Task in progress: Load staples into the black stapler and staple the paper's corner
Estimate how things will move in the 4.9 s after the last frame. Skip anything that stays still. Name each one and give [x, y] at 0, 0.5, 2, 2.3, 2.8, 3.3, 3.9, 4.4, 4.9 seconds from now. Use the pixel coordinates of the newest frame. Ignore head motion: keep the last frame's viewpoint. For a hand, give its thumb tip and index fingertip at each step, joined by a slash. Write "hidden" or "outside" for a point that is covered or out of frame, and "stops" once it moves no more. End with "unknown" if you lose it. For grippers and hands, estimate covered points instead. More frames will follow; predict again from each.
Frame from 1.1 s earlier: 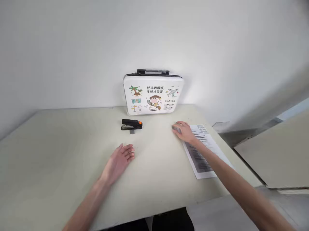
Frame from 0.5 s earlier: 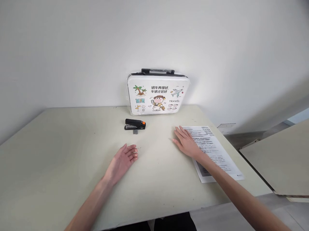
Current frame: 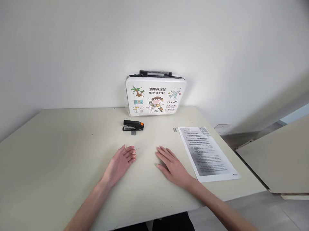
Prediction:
black stapler with orange button: [133, 125] [133, 125] [154, 167] stops
silver staple strip: [132, 133] [132, 133] [132, 133] [132, 133] [132, 133] [132, 133] [132, 133] [132, 134] [126, 140]
left hand: [127, 146]/[133, 148] [126, 146]/[133, 149] [144, 166]/[145, 166] [147, 176]/[147, 174] [147, 171]/[144, 172] [130, 172]/[130, 170] [126, 169]/[127, 165] [133, 137]/[133, 133] [126, 140]/[125, 138]
right hand: [158, 166]/[154, 152] [146, 142]/[145, 132] [165, 164]/[159, 160] [168, 160]/[160, 156] [160, 170]/[158, 161] stops

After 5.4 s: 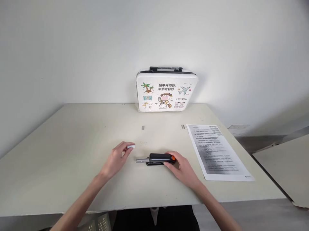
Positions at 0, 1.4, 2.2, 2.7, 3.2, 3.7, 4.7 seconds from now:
black stapler with orange button: [161, 158] [162, 159] [162, 162] [166, 166] [198, 172] [213, 162] [191, 159]
printed paper sheets: [216, 151] [216, 151] [216, 151] [216, 151] [216, 151] [218, 149] [139, 176]
silver staple strip: [131, 146] [142, 160] hidden hidden hidden hidden hidden
left hand: [132, 147]/[135, 147] [141, 163]/[142, 159] [152, 164]/[150, 161] [142, 157]/[144, 157] [183, 168]/[194, 160] [207, 180]/[211, 167] [126, 207]/[144, 189]
right hand: [166, 162]/[164, 156] [167, 162]/[165, 155] [167, 164]/[164, 159] [172, 170]/[170, 164] [206, 177]/[204, 171] [220, 170]/[221, 161] [197, 163]/[195, 156]

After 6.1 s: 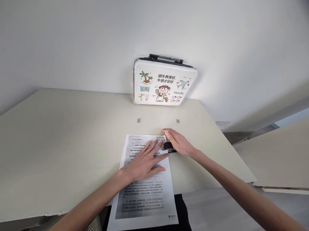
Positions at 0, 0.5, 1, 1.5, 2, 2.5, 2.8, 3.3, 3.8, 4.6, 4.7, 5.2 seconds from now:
black stapler with orange button: [169, 146] [166, 146] [166, 146] [166, 146] [167, 147] [166, 147] [166, 147] [164, 147] [164, 147] [188, 153] [188, 154] [194, 152]
printed paper sheets: [145, 178] [146, 180] [146, 180] [147, 181] [149, 182] [148, 183] [148, 183] [147, 182] [148, 179] [147, 175] [149, 176] [156, 172]
left hand: [165, 171]/[171, 154] [167, 170]/[170, 155] [167, 170]/[172, 156] [166, 171]/[171, 155] [165, 172]/[170, 157] [165, 172]/[170, 157] [165, 172]/[170, 157] [165, 172]/[170, 156] [164, 170]/[170, 155] [157, 167]/[164, 154] [151, 169]/[158, 154] [132, 189]/[139, 164]
right hand: [168, 132]/[161, 133] [164, 133]/[160, 137] [164, 134]/[160, 138] [165, 133]/[160, 137] [165, 133]/[160, 136] [164, 134]/[161, 137] [164, 134]/[161, 138] [163, 136]/[159, 136] [163, 135]/[159, 132] [191, 158]/[191, 153] [191, 158]/[191, 153] [198, 156]/[195, 155]

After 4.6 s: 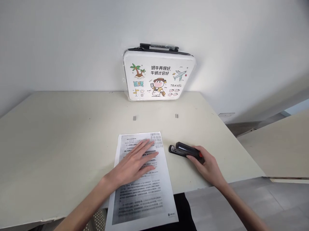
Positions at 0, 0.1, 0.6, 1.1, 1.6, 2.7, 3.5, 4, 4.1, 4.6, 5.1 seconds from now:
black stapler with orange button: [186, 151] [186, 151] [192, 150] [217, 158] [199, 148] [141, 138] [143, 139] [130, 145] [130, 145] [145, 137] [136, 131]
printed paper sheets: [141, 178] [142, 179] [150, 173] [196, 151] [207, 148] stops
left hand: [153, 168]/[160, 154] [146, 170]/[153, 154] [128, 191]/[133, 165] [190, 164]/[184, 143] [163, 153]/[166, 140] [121, 132]/[123, 132] [111, 129]/[119, 130] [112, 134]/[119, 130] [112, 133]/[118, 131] [124, 140]/[126, 130] [114, 136]/[117, 133]
right hand: [189, 155]/[190, 150] [189, 155]/[190, 150] [197, 154]/[194, 152] [223, 163]/[220, 158] [204, 154]/[202, 149] [153, 132]/[146, 134] [147, 142]/[146, 138] [136, 150]/[129, 154] [138, 149]/[130, 153] [149, 142]/[148, 137] [137, 134]/[141, 129]

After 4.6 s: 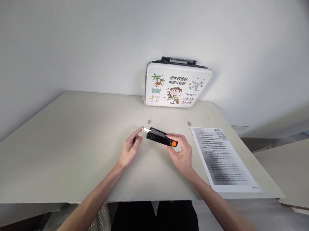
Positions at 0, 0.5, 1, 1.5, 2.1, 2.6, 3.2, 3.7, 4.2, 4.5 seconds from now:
black stapler with orange button: [161, 138] [152, 132] [142, 123] [143, 118] stops
printed paper sheets: [222, 158] [222, 158] [222, 158] [222, 158] [222, 158] [222, 158] [222, 158] [222, 158] [217, 157] [204, 162]
silver staple strip: [133, 139] [133, 139] [133, 140] [155, 135] [192, 121] stops
left hand: [143, 138]/[145, 130] [135, 133]/[136, 132] [129, 130]/[136, 130] [136, 130]/[147, 132] [138, 131]/[145, 134] [139, 131]/[146, 130] [136, 120]/[141, 120] [136, 124]/[141, 122] [137, 124]/[140, 123] [143, 125]/[145, 125]
right hand: [166, 143]/[166, 138] [154, 134]/[157, 131] [145, 126]/[147, 119] [158, 136]/[157, 134] [197, 125]/[195, 126] [184, 166]/[181, 171] [184, 166]/[182, 170] [211, 165]/[206, 162] [230, 164]/[227, 151] [215, 171]/[215, 155]

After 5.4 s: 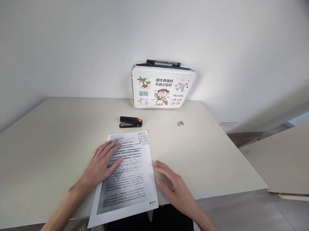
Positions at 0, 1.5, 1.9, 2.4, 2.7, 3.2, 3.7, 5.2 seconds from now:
black stapler with orange button: [131, 122] [168, 151] [178, 159] [179, 156] [179, 157] [178, 157] [178, 156] [181, 157]
printed paper sheets: [126, 175] [121, 174] [128, 171] [127, 165] stops
silver staple strip: hidden [139, 121] [139, 121] [139, 121] [139, 121] [139, 121] [139, 120] [160, 157]
left hand: [122, 160]/[123, 146] [115, 156]/[117, 143] [142, 156]/[145, 149] [169, 160]/[169, 157] [160, 161]/[159, 158] [142, 153]/[144, 143] [141, 120]/[140, 121] [161, 159]/[163, 157]
right hand: [158, 180]/[153, 167] [172, 153]/[171, 148] [189, 153]/[181, 150] [192, 152]/[184, 147] [182, 161]/[181, 153] stops

